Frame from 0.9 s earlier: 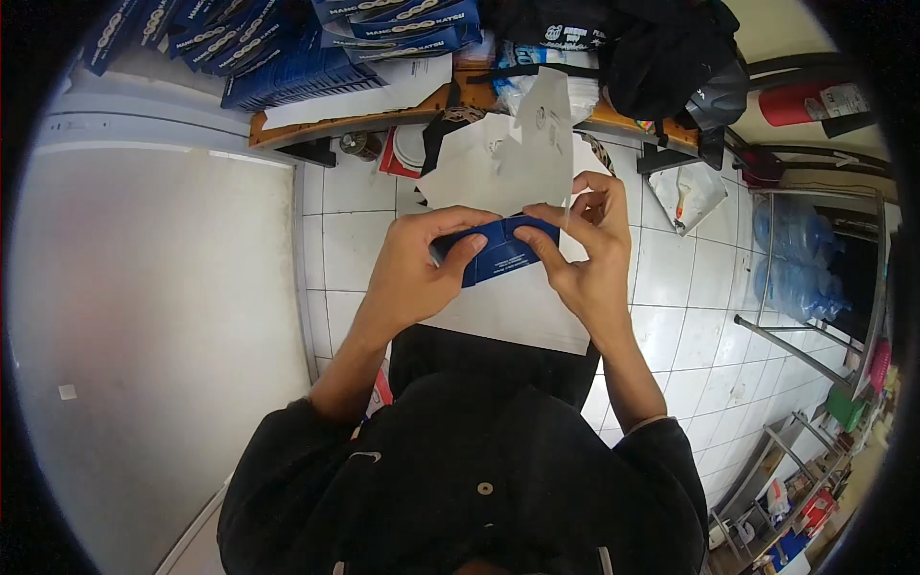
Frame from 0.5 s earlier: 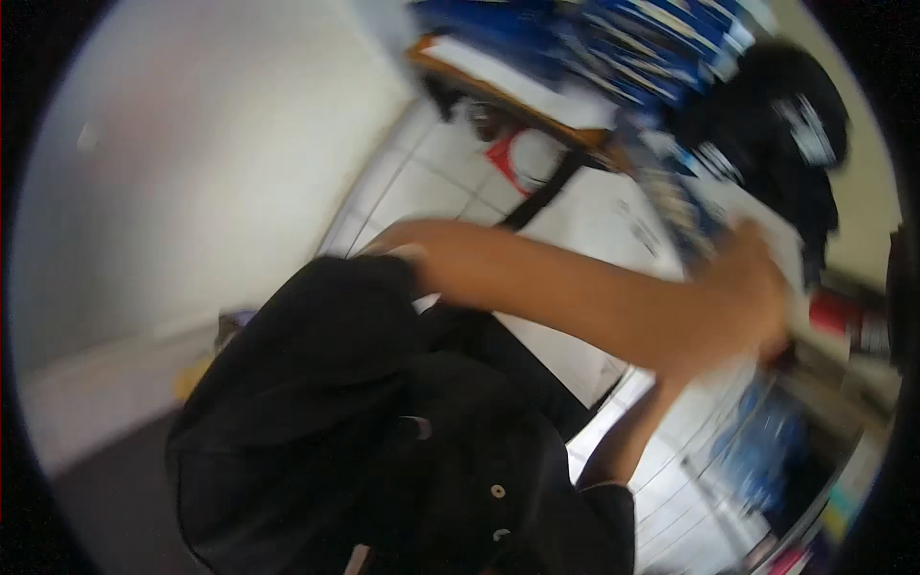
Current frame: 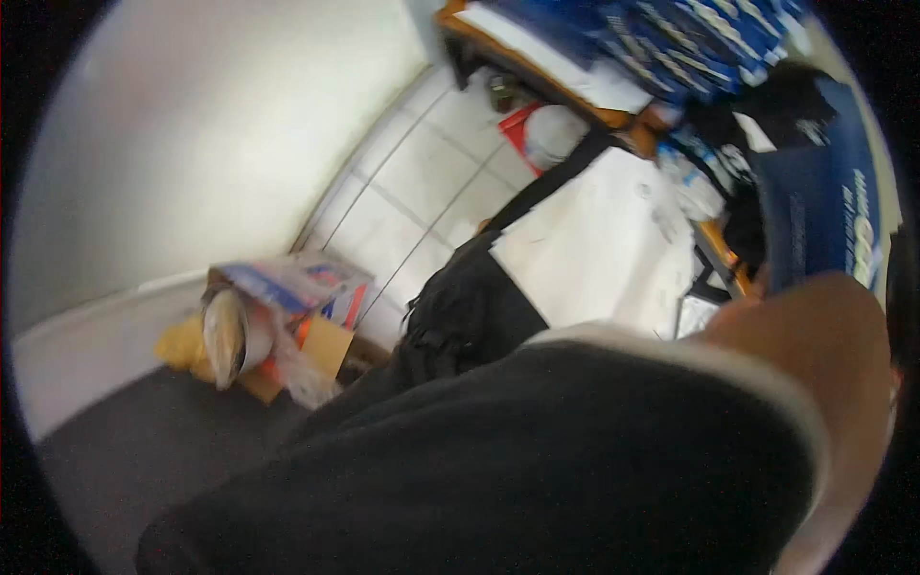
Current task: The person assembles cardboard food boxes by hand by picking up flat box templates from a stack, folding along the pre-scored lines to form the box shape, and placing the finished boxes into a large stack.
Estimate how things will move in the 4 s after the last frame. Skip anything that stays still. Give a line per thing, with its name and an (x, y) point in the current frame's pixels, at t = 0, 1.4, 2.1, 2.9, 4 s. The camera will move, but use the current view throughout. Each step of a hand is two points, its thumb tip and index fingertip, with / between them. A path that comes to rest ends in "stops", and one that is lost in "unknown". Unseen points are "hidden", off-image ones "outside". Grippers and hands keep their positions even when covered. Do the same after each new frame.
blue and white cardboard food box: (604, 252) (615, 215) (611, 207) (626, 223) outside
left hand: (819, 415)/(823, 413) (623, 252)/(623, 250) (630, 246)/(632, 247) (649, 225)/(664, 202) (602, 50)/outside
right hand: (733, 276)/(753, 267) (685, 280)/(707, 246) (655, 263)/(664, 245) (666, 260)/(663, 248) (778, 194)/(831, 201)

